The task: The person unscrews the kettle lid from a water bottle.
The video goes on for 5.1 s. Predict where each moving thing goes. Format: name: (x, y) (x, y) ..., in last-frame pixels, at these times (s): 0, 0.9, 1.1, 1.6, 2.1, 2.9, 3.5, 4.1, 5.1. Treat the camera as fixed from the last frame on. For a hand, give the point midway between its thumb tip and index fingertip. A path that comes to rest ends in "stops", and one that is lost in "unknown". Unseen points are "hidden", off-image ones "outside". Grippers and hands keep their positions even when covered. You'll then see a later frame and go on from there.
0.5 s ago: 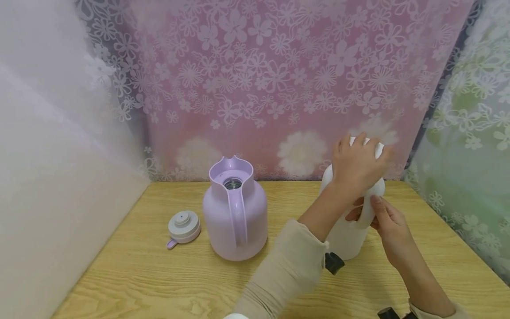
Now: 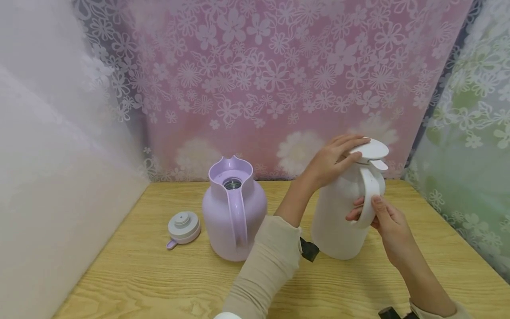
white kettle lid with lever tab: (369, 151) (369, 149) (366, 150) (365, 150) (364, 147) (357, 137) (340, 142) (327, 166) (307, 199)
left hand: (369, 147) (378, 148) (369, 145) (366, 146) (367, 144) (359, 133) (342, 139) (329, 162) (310, 195)

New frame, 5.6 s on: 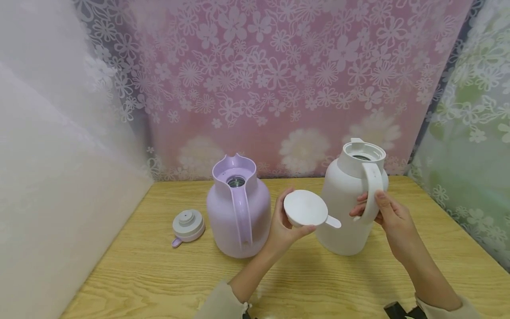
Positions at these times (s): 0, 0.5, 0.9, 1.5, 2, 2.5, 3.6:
white kettle lid with lever tab: (305, 210) (302, 217) (300, 219) (302, 225) (311, 237) (312, 244) hidden
left hand: (309, 204) (304, 210) (304, 211) (314, 222) (321, 235) (320, 244) unknown

